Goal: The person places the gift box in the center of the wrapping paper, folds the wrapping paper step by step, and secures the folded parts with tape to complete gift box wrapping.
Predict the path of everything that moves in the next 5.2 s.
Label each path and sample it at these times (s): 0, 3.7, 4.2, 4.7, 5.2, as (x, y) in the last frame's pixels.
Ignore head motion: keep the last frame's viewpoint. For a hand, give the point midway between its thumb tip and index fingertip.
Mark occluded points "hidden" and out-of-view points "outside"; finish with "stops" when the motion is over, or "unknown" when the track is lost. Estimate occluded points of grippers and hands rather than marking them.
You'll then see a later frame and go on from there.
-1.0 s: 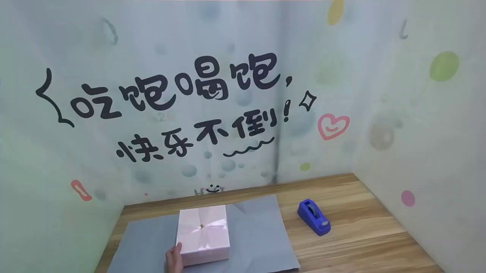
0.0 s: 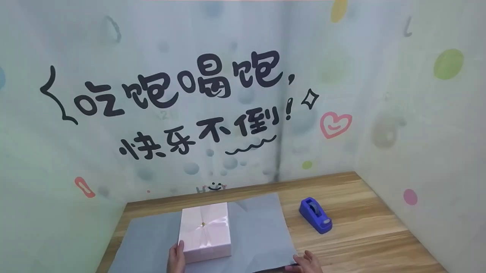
pink gift box with ribbon: (206, 231) hidden (239, 248) stops
blue-grey wrapping paper: (236, 237) hidden hidden (252, 243) (253, 243)

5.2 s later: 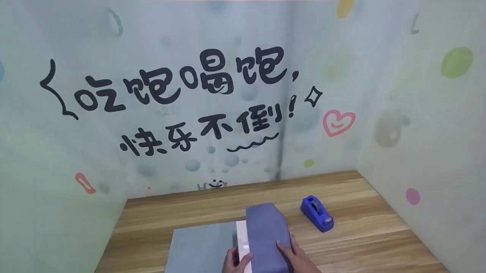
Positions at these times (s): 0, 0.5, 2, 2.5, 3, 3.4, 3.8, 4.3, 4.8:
blue-grey wrapping paper: (254, 241) (254, 241) (232, 244) (231, 244) (229, 243) (250, 237) (256, 230) (259, 234) (261, 235)
right hand: (275, 253) (266, 245) (252, 251) stops

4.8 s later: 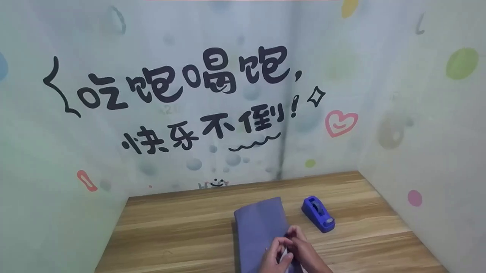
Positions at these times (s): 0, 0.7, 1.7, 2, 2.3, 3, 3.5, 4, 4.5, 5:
left hand: (290, 241) (272, 247) (276, 249) (278, 248) (278, 252) stops

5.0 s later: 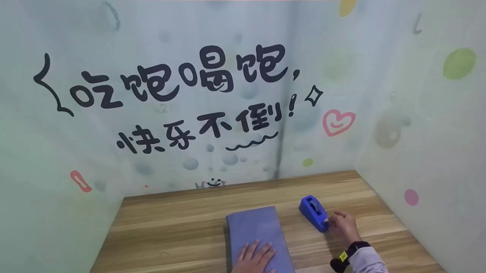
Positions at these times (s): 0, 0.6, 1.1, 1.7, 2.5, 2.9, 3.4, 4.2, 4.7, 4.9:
piece of clear tape: hidden hidden hidden (329, 221) (297, 226) (285, 236) (285, 241) (283, 248) (281, 246) hidden
right hand: (331, 210) (330, 218) (329, 218) (330, 218) (296, 225) (286, 235) (284, 238) (286, 248) (277, 251) (276, 246)

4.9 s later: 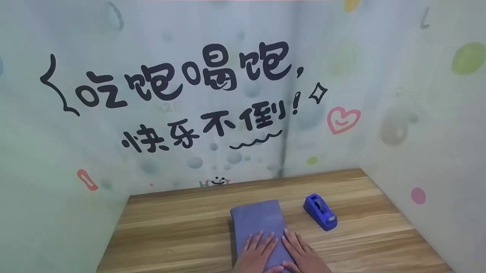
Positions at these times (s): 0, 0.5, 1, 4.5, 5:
left hand: (279, 247) (276, 246) (272, 249) (277, 231) (279, 237)

